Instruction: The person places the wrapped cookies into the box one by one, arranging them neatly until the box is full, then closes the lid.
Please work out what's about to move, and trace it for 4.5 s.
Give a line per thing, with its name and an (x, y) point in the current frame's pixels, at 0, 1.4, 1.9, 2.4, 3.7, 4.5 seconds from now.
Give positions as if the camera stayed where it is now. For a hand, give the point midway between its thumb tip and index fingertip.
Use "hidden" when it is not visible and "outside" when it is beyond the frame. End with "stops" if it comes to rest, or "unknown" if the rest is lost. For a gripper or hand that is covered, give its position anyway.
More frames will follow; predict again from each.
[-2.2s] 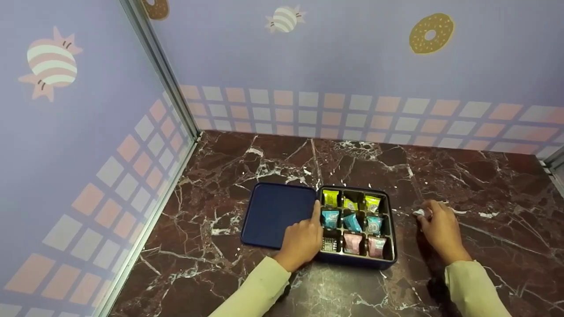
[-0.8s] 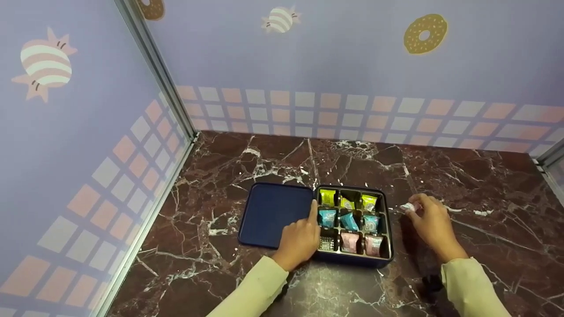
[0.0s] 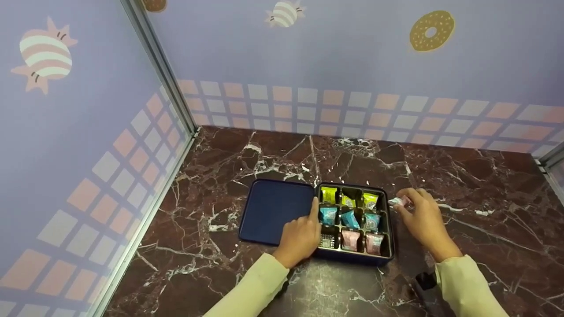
pink wrapped cookie: (399, 202) (381, 203) (375, 207) (368, 211) (338, 227) (331, 236)
right hand: (394, 198) (376, 200) (369, 204) (361, 208) (332, 223) (326, 233)

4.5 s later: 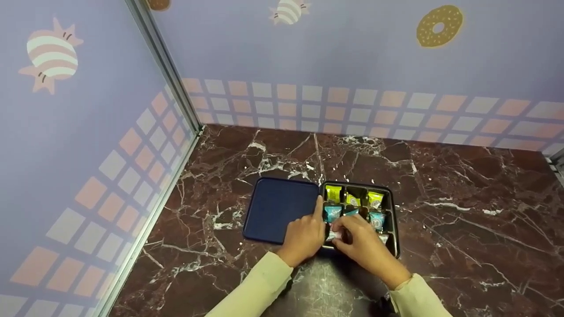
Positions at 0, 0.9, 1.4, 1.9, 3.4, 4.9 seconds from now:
dark blue box lid: (281, 210) (281, 210) (281, 210) (281, 210) (280, 209) (292, 171)
left hand: (319, 204) (319, 204) (319, 203) (318, 202) (307, 228) (276, 182)
right hand: (330, 232) (325, 234) (328, 232) (337, 228) (353, 230) (337, 210)

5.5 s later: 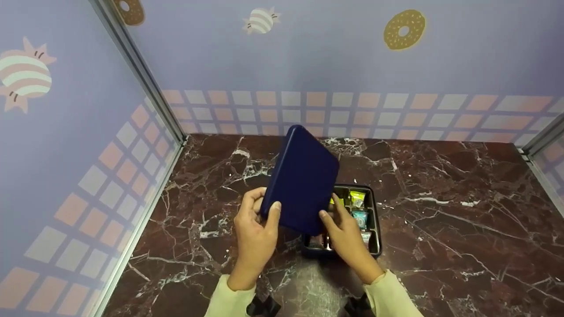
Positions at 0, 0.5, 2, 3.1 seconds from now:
dark blue box lid: (301, 180) (314, 185) (342, 216) (338, 218)
left hand: (274, 194) (281, 191) (308, 231) (304, 230)
right hand: (323, 198) (339, 199) (366, 231) (361, 231)

